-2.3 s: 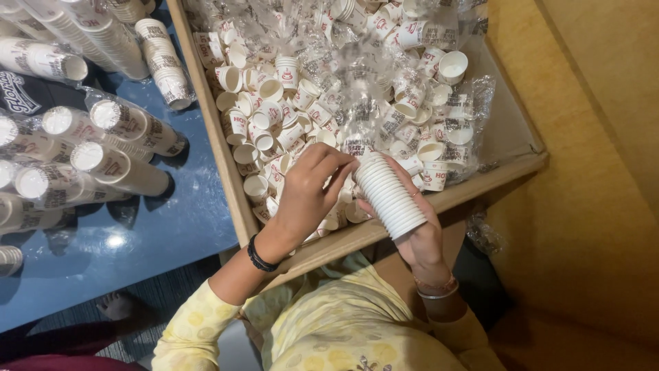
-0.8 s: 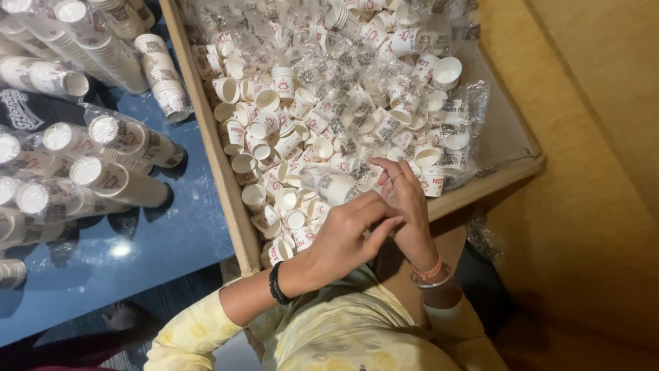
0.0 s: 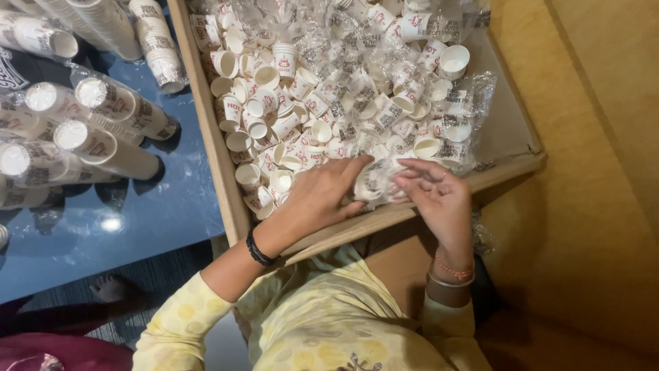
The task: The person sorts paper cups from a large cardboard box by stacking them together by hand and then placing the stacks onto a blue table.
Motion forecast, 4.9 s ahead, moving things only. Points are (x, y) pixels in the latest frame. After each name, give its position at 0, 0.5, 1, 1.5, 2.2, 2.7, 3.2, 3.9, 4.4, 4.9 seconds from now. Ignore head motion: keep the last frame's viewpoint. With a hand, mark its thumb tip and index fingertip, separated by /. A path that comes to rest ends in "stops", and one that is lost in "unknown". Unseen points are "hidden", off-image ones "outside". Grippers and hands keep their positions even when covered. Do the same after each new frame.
tall stack of white paper cups: (373, 183) (364, 181) (368, 193) (386, 165) (116, 241) outside outside outside stops
clear printed plastic sleeve: (381, 179) (371, 175) (373, 187) (386, 165) (116, 241) outside outside outside stops
left hand: (364, 207)/(369, 154) (368, 203)/(349, 155) (367, 216)/(362, 185) (370, 207)/(339, 130) (167, 242)/(38, 269) (26, 275)/outside (48, 215)/outside (64, 191)/outside outside outside
right hand: (403, 182)/(403, 163) (388, 195)/(384, 182) (396, 215)/(394, 182) (431, 169)/(432, 159) (364, 183)/(368, 138) (332, 198)/(327, 172) (329, 198)/(325, 174) (325, 198)/(322, 173) (324, 195)/(323, 170) (323, 192)/(322, 166)

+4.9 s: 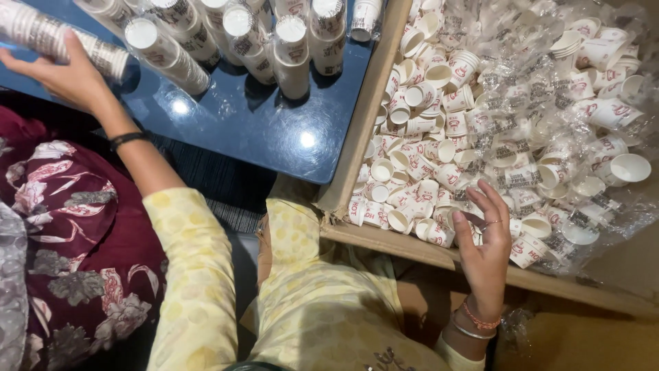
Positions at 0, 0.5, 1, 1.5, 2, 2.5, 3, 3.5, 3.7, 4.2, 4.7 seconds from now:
tall stack of white paper cups: (167, 56) (167, 56) (175, 54) (164, 36) (143, 30) hidden hidden hidden hidden hidden hidden
clear printed plastic sleeve: (167, 56) (167, 56) (175, 54) (164, 36) (143, 30) hidden hidden hidden hidden hidden hidden
plastic-wrapped cup stack: (62, 39) (106, 36) (119, 40) (123, 33) hidden hidden hidden hidden hidden hidden hidden
plastic-wrapped cup stack: (291, 58) (291, 58) (291, 58) (291, 58) (291, 58) (286, 56) (224, 37) (166, 29) (164, 32) (184, 48) (184, 48)
plastic-wrapped cup stack: (250, 46) (250, 46) (250, 46) (250, 46) (250, 46) (243, 52) (183, 36) (143, 32) (125, 30) (134, 34) (134, 34)
plastic-wrapped cup stack: (327, 36) (327, 36) (327, 36) (327, 36) (327, 36) (327, 36) (327, 36) (327, 36) (327, 36) (318, 35) (254, 29)
left hand: (104, 39)/(50, 28) (136, 62)/(83, 56) (207, 59)/(125, 69) (189, 23)/(105, 40) (166, 16)/(79, 34) (310, 61)/(222, 64) (243, 28)/(172, 46) (189, 12)/(111, 31) (193, 17)/(101, 39) (340, 39)/(264, 17) (277, 34)/(213, 9)
right hand: (456, 211)/(469, 188) (456, 212)/(469, 188) (457, 211)/(473, 187) (458, 210)/(496, 180) (457, 210)/(499, 179) (460, 208)/(508, 181) (464, 211)/(511, 182) stops

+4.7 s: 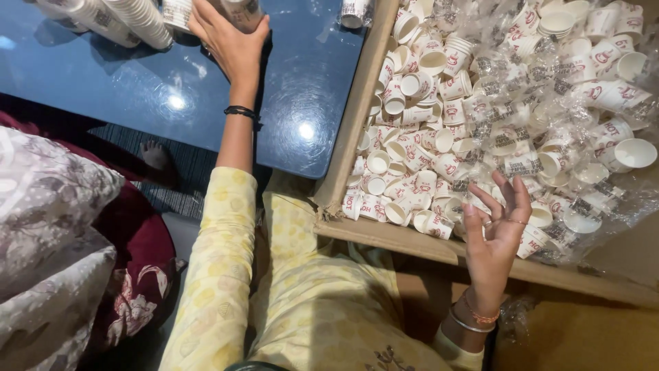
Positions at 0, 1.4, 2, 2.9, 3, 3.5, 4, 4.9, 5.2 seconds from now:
plastic-wrapped cup stack: (242, 13) outside stops
short stack of nested paper cups: hidden hidden (431, 163) (435, 183) (430, 179) (432, 173) (428, 165) (413, 180) (411, 183)
white paper cup with red print: hidden hidden hidden (456, 186) (462, 180) (461, 167) hidden hidden hidden
left hand: (266, 18)/outside (432, 177)/(422, 155) (427, 194)/(435, 139) (416, 198)/(436, 168) (416, 195)/(435, 164) (416, 192)/(434, 155) (416, 187)/(434, 130) (397, 198)/(418, 159) (397, 199)/(415, 159)
right hand: (467, 208)/(518, 175) (422, 124)/(423, 117) (451, 156)/(448, 146) (456, 174)/(451, 165) (468, 171)/(461, 160) (466, 156)/(455, 140) (446, 148)/(441, 129) (438, 205)/(435, 193) (456, 156)/(464, 131)

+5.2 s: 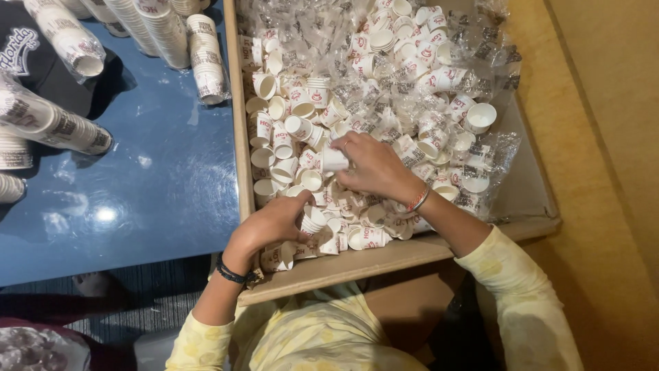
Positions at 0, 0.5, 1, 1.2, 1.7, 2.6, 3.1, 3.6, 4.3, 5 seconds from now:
short stack of nested paper cups: (313, 222) (311, 213) (311, 199) (310, 198) (313, 209) (316, 212) (314, 210) (314, 196) stops
white paper cup with red print: (335, 159) (312, 184) (312, 190) (311, 188) hidden hidden hidden hidden hidden hidden
left hand: (305, 243)/(309, 198) (309, 236)/(310, 193) (317, 231)/(314, 183) (319, 231)/(308, 169) (308, 234)/(321, 183) (309, 229)/(317, 190) (303, 234)/(319, 183) (315, 219)/(312, 161) (314, 221)/(318, 165) (312, 223)/(311, 175)
right hand: (339, 184)/(336, 160) (318, 206)/(303, 158) (324, 207)/(324, 188) (322, 208)/(337, 195) (328, 176)/(345, 170) (338, 176)/(343, 175) (360, 205)/(344, 182) (335, 191)/(334, 179) (342, 195)/(341, 185) (338, 162)/(336, 175)

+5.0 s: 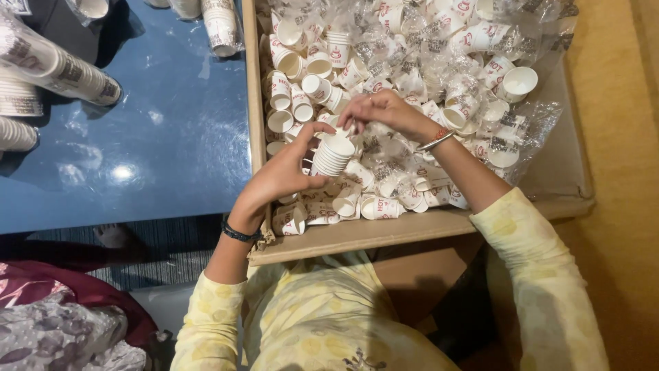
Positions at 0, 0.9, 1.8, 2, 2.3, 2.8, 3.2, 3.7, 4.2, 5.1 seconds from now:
short stack of nested paper cups: (332, 157) (334, 162) (331, 157) (330, 160) (333, 174) (329, 160) (330, 165) (332, 178) (330, 179) (326, 153)
left hand: (328, 183)/(330, 131) (327, 187)/(331, 143) (325, 183)/(332, 125) (323, 187)/(339, 138) (326, 197)/(340, 149) (330, 187)/(324, 123) (330, 192)/(332, 117) (320, 203)/(337, 154) (322, 203)/(335, 154) (333, 181)/(311, 114)
right hand: (360, 119)/(357, 134) (361, 126)/(356, 96) (352, 145)/(335, 144) (344, 141)/(335, 132) (352, 195)/(330, 178) (341, 126)/(340, 126) (332, 144)/(332, 155) (346, 160)/(344, 153) (375, 187)/(369, 170) (329, 148)/(330, 147)

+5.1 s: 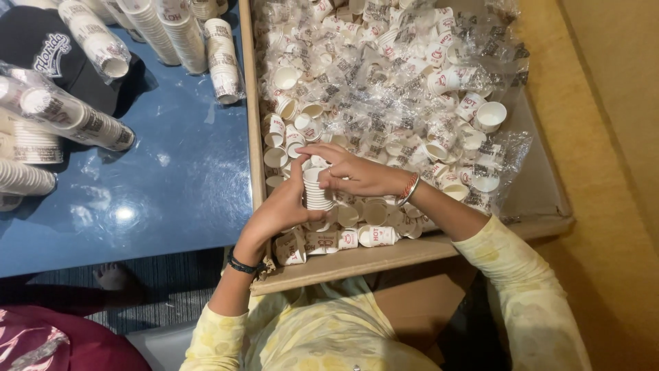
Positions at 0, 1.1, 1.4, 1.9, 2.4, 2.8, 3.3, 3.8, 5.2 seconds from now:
short stack of nested paper cups: (318, 190) (325, 201) (324, 200) (326, 202) (329, 201) (328, 204) (325, 184) (333, 197) (330, 204)
white paper cup with red print: hidden hidden hidden (338, 154) (330, 175) hidden hidden hidden hidden
white paper cup with red print: hidden hidden hidden hidden hidden hidden (340, 140) (335, 168) hidden
left hand: (326, 215)/(303, 154) (318, 228)/(326, 176) (317, 227)/(325, 176) (321, 228)/(324, 177) (322, 226)/(325, 168) (317, 228)/(327, 180) (322, 217)/(318, 156) (324, 225)/(336, 158) (322, 230)/(324, 159)
right hand: (321, 184)/(321, 183) (362, 212)/(338, 186) (363, 202)/(349, 192) (346, 152)/(335, 151) (327, 186)/(313, 157) (344, 181)/(333, 167) (351, 132)/(348, 131) (335, 178)/(324, 168) (349, 158)/(342, 146)

